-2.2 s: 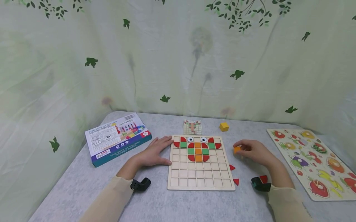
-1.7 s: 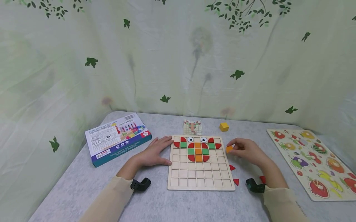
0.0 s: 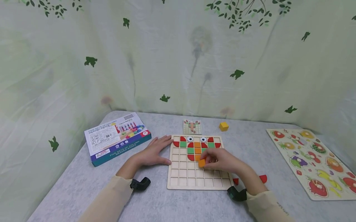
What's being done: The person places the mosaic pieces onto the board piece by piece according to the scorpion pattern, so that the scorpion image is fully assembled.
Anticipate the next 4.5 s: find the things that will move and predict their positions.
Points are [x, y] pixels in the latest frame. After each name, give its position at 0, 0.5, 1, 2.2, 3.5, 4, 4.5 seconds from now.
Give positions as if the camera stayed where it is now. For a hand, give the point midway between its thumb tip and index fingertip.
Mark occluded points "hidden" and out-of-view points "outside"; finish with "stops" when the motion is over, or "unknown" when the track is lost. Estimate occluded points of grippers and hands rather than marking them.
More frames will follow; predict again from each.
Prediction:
right hand: [196, 164] [195, 165] [195, 165] [200, 160] [244, 163] [254, 173] [254, 175]

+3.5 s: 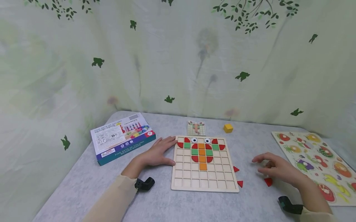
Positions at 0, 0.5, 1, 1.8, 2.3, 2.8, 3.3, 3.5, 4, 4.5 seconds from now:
red quarter-circle tile: [269, 181] [269, 181] [266, 179] [261, 171] [249, 168] [235, 165] [221, 164] [216, 165] [208, 171] [204, 173]
right hand: [249, 166] [259, 176] [259, 178] [252, 172] [242, 167] [230, 164] [215, 163] [209, 165] [201, 170] [199, 172]

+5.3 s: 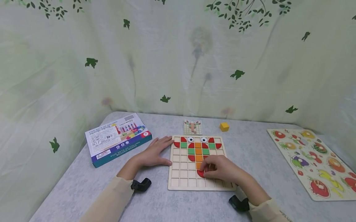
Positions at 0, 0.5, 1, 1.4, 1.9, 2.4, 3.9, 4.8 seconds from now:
red triangle tile: [232, 168] [232, 168] [232, 168] [232, 168] [232, 168] [232, 167] [227, 160] [210, 165]
right hand: [196, 173] [197, 173] [206, 164] [218, 162] [225, 166] [225, 166] [218, 160] [203, 166]

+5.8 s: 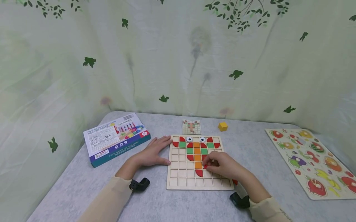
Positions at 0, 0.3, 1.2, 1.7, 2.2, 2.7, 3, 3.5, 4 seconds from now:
red triangle tile: [235, 182] [235, 182] [235, 182] [235, 177] [236, 169] [233, 164] [225, 162] [211, 167] hidden
right hand: [199, 167] [201, 166] [227, 173] [228, 174] [228, 169] [227, 165] [219, 163] [206, 168] unknown

